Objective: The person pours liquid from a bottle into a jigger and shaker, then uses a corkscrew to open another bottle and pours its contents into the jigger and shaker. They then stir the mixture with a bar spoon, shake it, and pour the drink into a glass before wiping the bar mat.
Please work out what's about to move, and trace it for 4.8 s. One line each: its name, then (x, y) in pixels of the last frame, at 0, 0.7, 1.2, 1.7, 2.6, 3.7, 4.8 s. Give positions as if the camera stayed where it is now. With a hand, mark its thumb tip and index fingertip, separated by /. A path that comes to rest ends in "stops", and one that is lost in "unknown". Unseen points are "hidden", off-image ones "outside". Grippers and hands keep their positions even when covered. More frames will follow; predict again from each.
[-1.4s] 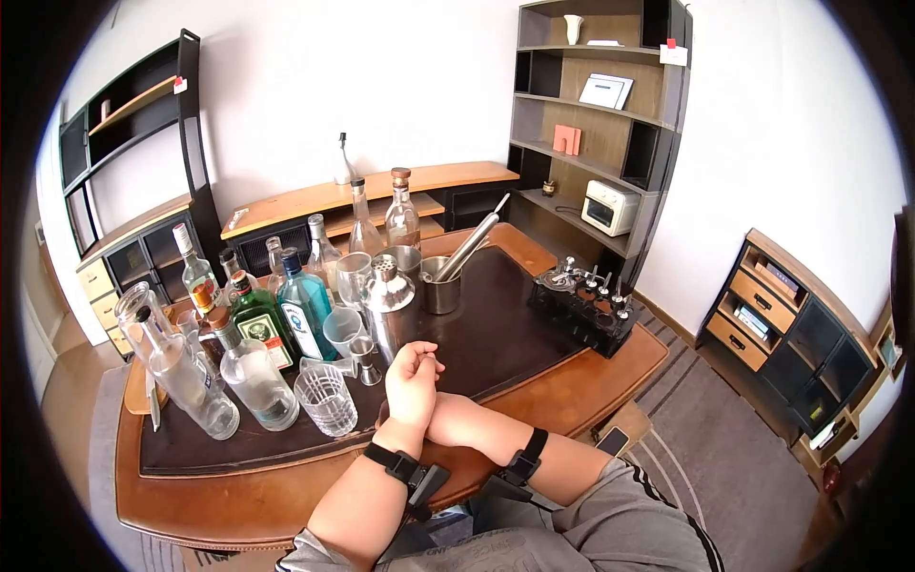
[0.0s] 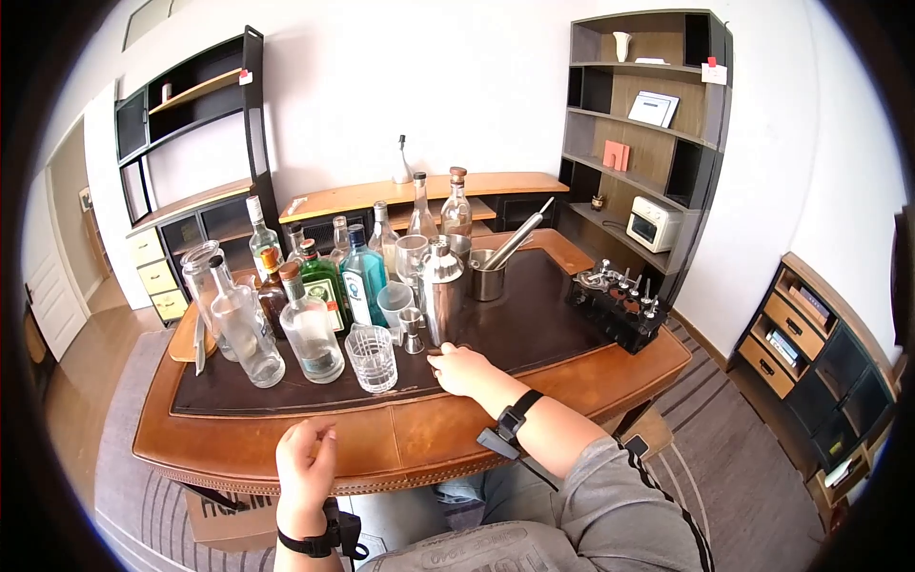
small brown cloth: hidden (463, 345) (561, 355) (627, 346) (601, 367) (528, 368) (499, 367)
left hand: (325, 434)/(329, 426) (347, 432)/(350, 427) (345, 435)/(348, 430) (347, 435)/(350, 430) (346, 439)/(349, 433) (333, 431)/(339, 424) (342, 379)/(349, 377)
right hand: (438, 373)/(431, 361) (442, 370)/(449, 373) (543, 363)/(540, 354) (636, 343)/(635, 319) (599, 383)/(590, 369) (537, 380)/(524, 372) (499, 397)/(487, 376)

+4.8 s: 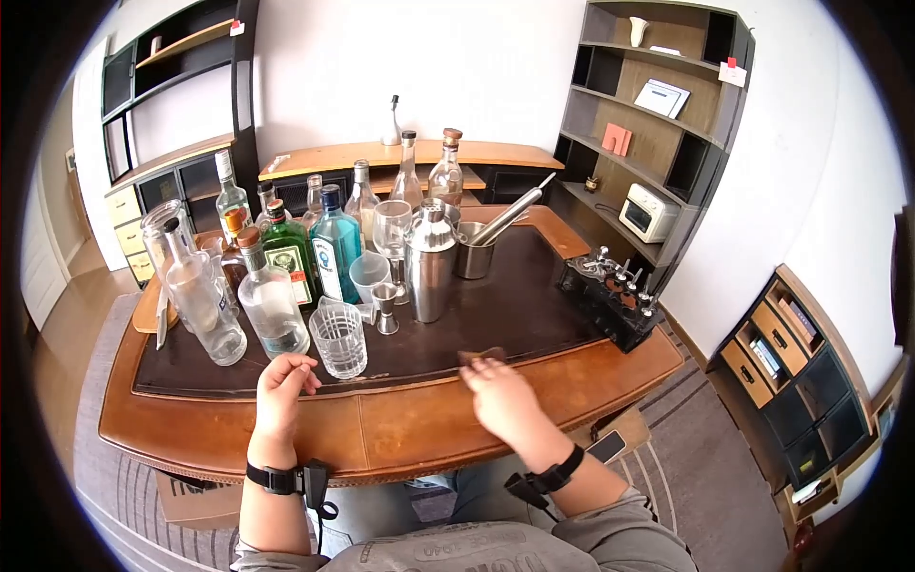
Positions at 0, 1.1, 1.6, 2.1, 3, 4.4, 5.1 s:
small brown cloth: (482, 359) (634, 343) (592, 331) (561, 320) (570, 302) (643, 302) (583, 319)
black bar tool rack with metal tools: (610, 300) (611, 296) (581, 286) (549, 273) (548, 268) (553, 276) (553, 276)
right hand: (480, 392)/(468, 368) (648, 318)/(636, 321) (604, 314)/(592, 314) (582, 295)/(566, 298) (557, 313)/(554, 286) (658, 307)/(658, 297) (574, 337)/(572, 317)

